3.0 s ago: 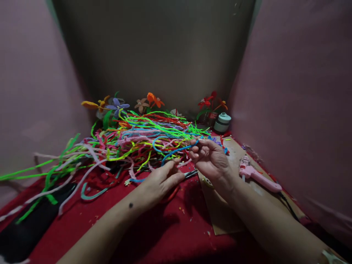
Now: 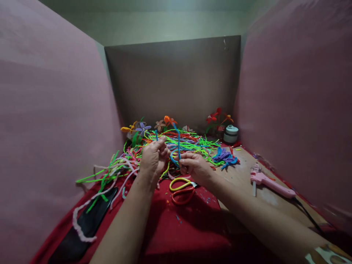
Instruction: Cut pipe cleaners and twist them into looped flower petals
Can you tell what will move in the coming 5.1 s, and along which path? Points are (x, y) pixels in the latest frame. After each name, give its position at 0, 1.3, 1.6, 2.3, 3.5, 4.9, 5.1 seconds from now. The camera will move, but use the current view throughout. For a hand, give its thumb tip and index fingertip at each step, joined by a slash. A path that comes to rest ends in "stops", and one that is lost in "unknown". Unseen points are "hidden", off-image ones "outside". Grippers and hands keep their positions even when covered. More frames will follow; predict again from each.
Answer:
blue pipe cleaner: (177, 133) (173, 161) (171, 163) (175, 150) (176, 147) (174, 151) (175, 151)
left hand: (166, 137)/(164, 141) (173, 146)/(176, 152) (167, 144)/(168, 152) (186, 162)/(185, 167) (186, 156)/(181, 163) (184, 155)/(180, 161) (183, 156)/(177, 162)
right hand: (180, 162)/(178, 160) (178, 174)/(182, 177) (176, 175)/(177, 181) (184, 164)/(181, 169) (185, 163)/(182, 167) (184, 165)/(181, 168) (185, 164)/(183, 170)

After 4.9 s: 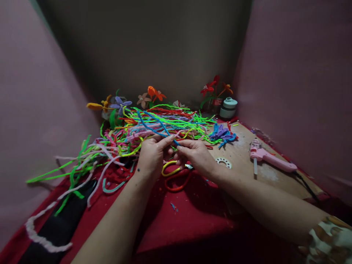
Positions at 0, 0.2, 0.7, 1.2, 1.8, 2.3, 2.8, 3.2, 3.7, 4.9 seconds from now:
blue pipe cleaner: (163, 132) (164, 132) (167, 135) (172, 139) (175, 139) (179, 139) (175, 151) (180, 141) (177, 138) (178, 150)
left hand: (175, 137)/(171, 144) (175, 137)/(167, 146) (177, 137)/(166, 143) (180, 142)/(170, 144) (181, 142)/(176, 149) (177, 147)/(177, 152) unknown
right hand: (176, 149)/(173, 152) (178, 147)/(176, 155) (174, 157)/(177, 157) (175, 151)/(178, 155) (179, 148)/(182, 152) (181, 152)/(183, 153) (180, 152)/(180, 157) (182, 143)/(181, 147) (180, 149)/(180, 155) (179, 146)/(178, 150)

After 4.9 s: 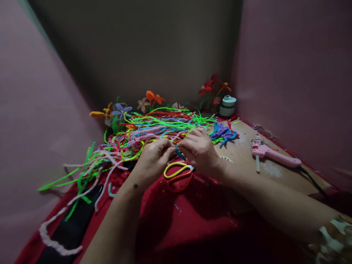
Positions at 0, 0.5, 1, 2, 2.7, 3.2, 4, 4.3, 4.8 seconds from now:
blue pipe cleaner: (178, 152) (177, 157) (179, 160) (182, 163) (181, 169) (185, 149) (194, 142) stops
left hand: (175, 150)/(174, 156) (176, 150)/(174, 156) (174, 146)/(174, 150) (177, 147)/(174, 153) (179, 148)/(177, 152) (193, 153)/(192, 160) (198, 166)/(198, 173) (182, 149)/(184, 139) (189, 154)/(198, 151)
right hand: (179, 147)/(178, 151) (177, 154)/(176, 157) (174, 154)/(176, 159) (174, 159)/(173, 164) (173, 156)/(172, 163) (183, 139)/(184, 144) (192, 129)/(193, 129) (191, 128)/(191, 130) (188, 132)/(182, 133)

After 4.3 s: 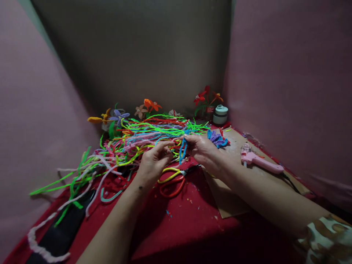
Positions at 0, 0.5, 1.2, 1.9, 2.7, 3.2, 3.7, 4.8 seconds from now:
blue pipe cleaner: (183, 149) (183, 150) (181, 148) (178, 151) (176, 153) (177, 152) (176, 153) (182, 151)
left hand: (174, 155)/(176, 146) (180, 161)/(188, 158) (176, 154)/(180, 153) (178, 153)/(175, 154) (178, 158)/(173, 150) (178, 157)/(172, 147) (179, 159)/(174, 151) (180, 160)/(182, 156)
right hand: (184, 136)/(183, 137) (181, 139)/(176, 140) (183, 147)/(182, 149) (178, 154)/(178, 159) (179, 156)/(180, 164) (179, 157)/(180, 163) (180, 159)/(178, 163) (183, 148)/(187, 147)

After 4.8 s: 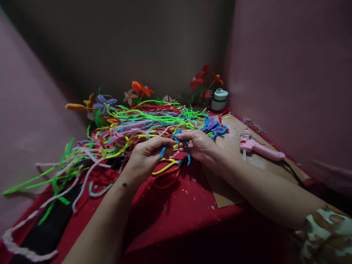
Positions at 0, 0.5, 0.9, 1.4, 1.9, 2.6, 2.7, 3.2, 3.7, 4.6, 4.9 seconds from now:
left hand: (173, 151)/(175, 146) (168, 144)/(171, 136) (169, 150)/(171, 150) (168, 153)/(168, 156) (179, 154)/(179, 144) (176, 149)/(168, 155) (176, 150)/(169, 155) (173, 154)/(174, 145) (174, 158)/(172, 151) (176, 149)/(175, 151) (175, 149)/(174, 151)
right hand: (177, 137)/(181, 136) (174, 141)/(178, 139) (172, 142)/(178, 145) (174, 146)/(175, 148) (173, 144)/(177, 145) (170, 142)/(175, 144) (170, 142)/(174, 145) (171, 142)/(177, 143) (171, 143)/(175, 144) (173, 140)/(177, 141) (172, 140)/(177, 140)

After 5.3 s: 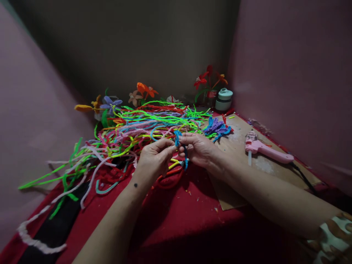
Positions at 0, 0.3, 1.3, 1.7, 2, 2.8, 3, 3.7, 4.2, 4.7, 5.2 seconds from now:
blue pipe cleaner: (179, 143) (177, 145) (175, 145) (177, 144) (177, 143) (161, 133) (162, 133) (170, 137) (168, 136) (168, 139) (173, 142)
left hand: (178, 147)/(176, 150) (177, 149)/(171, 155) (174, 154)/(175, 156) (176, 151)/(173, 157) (178, 151)/(177, 154) (160, 140)/(159, 141) (162, 141)/(160, 143) (176, 147)/(173, 147) (172, 145)/(171, 141) (177, 146)/(176, 144) (173, 149)/(174, 152)
right hand: (176, 141)/(179, 139) (175, 144)/(178, 142) (171, 143)/(178, 145) (173, 141)/(178, 143) (173, 141)/(179, 145) (168, 148)/(171, 150) (172, 139)/(176, 141) (172, 141)/(174, 143) (173, 137)/(170, 142) (171, 144)/(179, 148) (170, 147)/(174, 146)

